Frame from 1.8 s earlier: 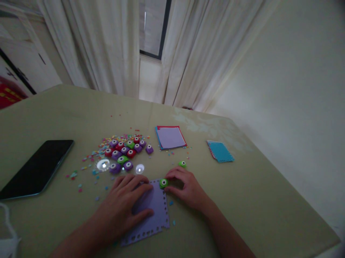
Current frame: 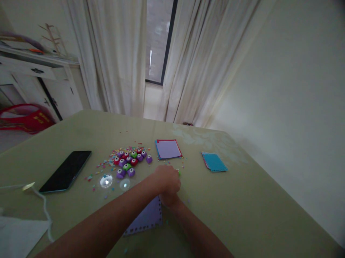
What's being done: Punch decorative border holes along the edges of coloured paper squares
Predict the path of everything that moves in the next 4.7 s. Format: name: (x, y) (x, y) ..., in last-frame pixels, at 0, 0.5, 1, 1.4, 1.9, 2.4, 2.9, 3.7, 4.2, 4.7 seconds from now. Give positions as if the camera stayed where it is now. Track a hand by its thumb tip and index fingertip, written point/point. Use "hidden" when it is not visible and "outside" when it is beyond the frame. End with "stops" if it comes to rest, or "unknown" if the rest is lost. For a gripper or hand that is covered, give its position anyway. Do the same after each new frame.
purple paper square with punched border: (147, 214) (147, 214) (143, 208) (144, 186) (147, 184) (147, 192) (152, 190) (217, 158) (210, 159) (214, 162)
left hand: (180, 181)/(179, 172) (174, 172)/(173, 163) (135, 213)/(135, 202) (143, 189)/(141, 177) (142, 176)/(141, 178) (136, 183)/(134, 193) (139, 181)/(139, 192) (149, 191)/(153, 194) (154, 210)/(160, 203) (202, 235)/(206, 209)

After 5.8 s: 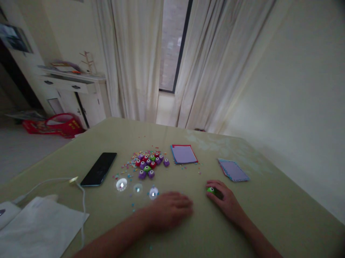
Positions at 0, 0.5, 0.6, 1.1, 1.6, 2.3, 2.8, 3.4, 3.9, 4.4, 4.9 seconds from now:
green craft punch: (210, 191) (211, 190) (211, 190) (212, 190) (211, 189) (166, 168) stops
green craft punch: (218, 193) (218, 195) (218, 194) (218, 194) (200, 188) (177, 179) (177, 179) (173, 174) (170, 172) (166, 170) (166, 170)
plain purple paper square: (184, 154) (184, 154) (184, 154) (184, 154) (184, 154) (184, 154) (185, 153) (185, 154) (181, 163) (177, 194) (179, 189)
left hand: (184, 219)/(193, 214) (168, 257)/(172, 232) (153, 214)/(156, 199) (174, 231)/(180, 212) (175, 211)/(179, 200) (167, 214)/(169, 212) (161, 190)/(169, 186) (172, 173)/(173, 171) (166, 179)/(158, 160) (169, 186)/(166, 187) (169, 181)/(165, 186)
right hand: (207, 191)/(205, 188) (207, 192)/(205, 188) (207, 192)/(205, 188) (207, 192)/(205, 189) (205, 192)/(204, 188) (173, 164)/(174, 161) (179, 160)/(178, 162) (186, 156)/(185, 161) (198, 158)/(193, 165) (183, 182)/(189, 191) (188, 179)/(190, 187)

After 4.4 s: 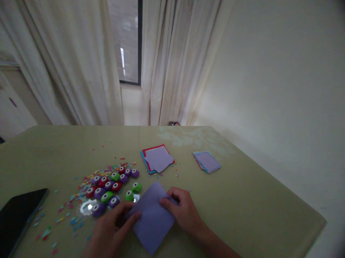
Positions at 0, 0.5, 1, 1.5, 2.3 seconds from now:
plain purple paper square: (153, 216) (155, 210) (163, 194) (154, 223) (157, 177)
left hand: (141, 211)/(139, 209) (140, 205)/(137, 211) (144, 212)/(139, 232) (141, 212)/(138, 216) (139, 207)/(146, 197)
right hand: (158, 199)/(167, 205) (164, 193)/(168, 199) (169, 184)/(171, 187) (161, 179)/(162, 180) (159, 171)/(158, 169)

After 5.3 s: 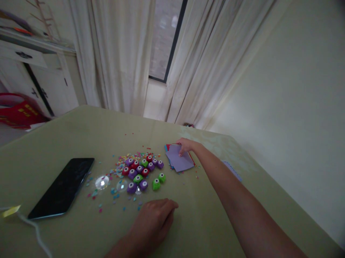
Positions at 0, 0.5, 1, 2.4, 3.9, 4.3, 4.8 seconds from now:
green craft punch: (162, 178) (162, 178) (162, 178) (163, 179) (196, 204) (191, 214) (192, 201)
plain purple paper square: (181, 160) (182, 151) hidden hidden hidden hidden hidden
pink paper square: hidden hidden (179, 154) (184, 224) (178, 206) (178, 210) (177, 210)
left hand: (169, 211)/(179, 211) (169, 211)/(178, 210) (169, 211)/(179, 211) (183, 248)/(183, 236) (177, 216)/(174, 200) (176, 220)/(175, 202) (169, 219)/(174, 198)
right hand: (181, 156)/(177, 149) (185, 149)/(182, 143) (184, 165)/(181, 163) (164, 182)/(157, 176) (196, 210)/(193, 200) (187, 224)/(184, 211) (193, 208)/(191, 199)

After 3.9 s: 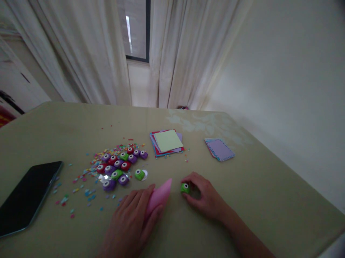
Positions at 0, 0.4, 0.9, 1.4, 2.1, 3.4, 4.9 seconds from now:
green craft punch: (185, 188) (177, 200) (180, 186) (176, 196) (183, 192) (169, 208) (172, 226)
left hand: (159, 206)/(157, 190) (161, 209)/(160, 191) (156, 208)/(159, 186) (160, 210)/(161, 188) (159, 210)/(159, 188) (172, 217)/(169, 207) (164, 233)/(170, 217)
right hand: (185, 194)/(181, 185) (174, 210)/(169, 199) (181, 193)/(178, 184) (180, 203)/(175, 193) (185, 194)/(178, 187) (171, 214)/(170, 205) (174, 235)/(172, 213)

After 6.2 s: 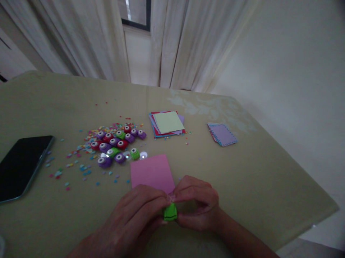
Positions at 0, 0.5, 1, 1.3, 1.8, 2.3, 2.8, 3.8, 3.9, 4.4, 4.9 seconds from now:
green craft punch: (170, 211) (169, 199) (168, 195) (169, 195) (169, 197) (169, 196) (171, 192) (177, 178) (175, 180) (176, 181) (177, 181)
left hand: (157, 215)/(169, 203) (168, 203)/(170, 198) (167, 198)/(170, 190) (168, 197)/(170, 188) (169, 199)/(170, 192) (169, 199)/(171, 191) (165, 196)/(166, 180) (154, 183)/(150, 176) (155, 185)/(150, 176) (158, 188)/(150, 178) (158, 190)/(152, 172)
right hand: (172, 218)/(169, 201) (169, 220)/(175, 197) (168, 214)/(173, 192) (169, 214)/(173, 192) (170, 216)/(174, 195) (170, 215)/(174, 191) (171, 205)/(173, 185) (171, 186)/(178, 176) (168, 188)/(175, 177) (169, 189)/(178, 179) (173, 188)/(176, 179)

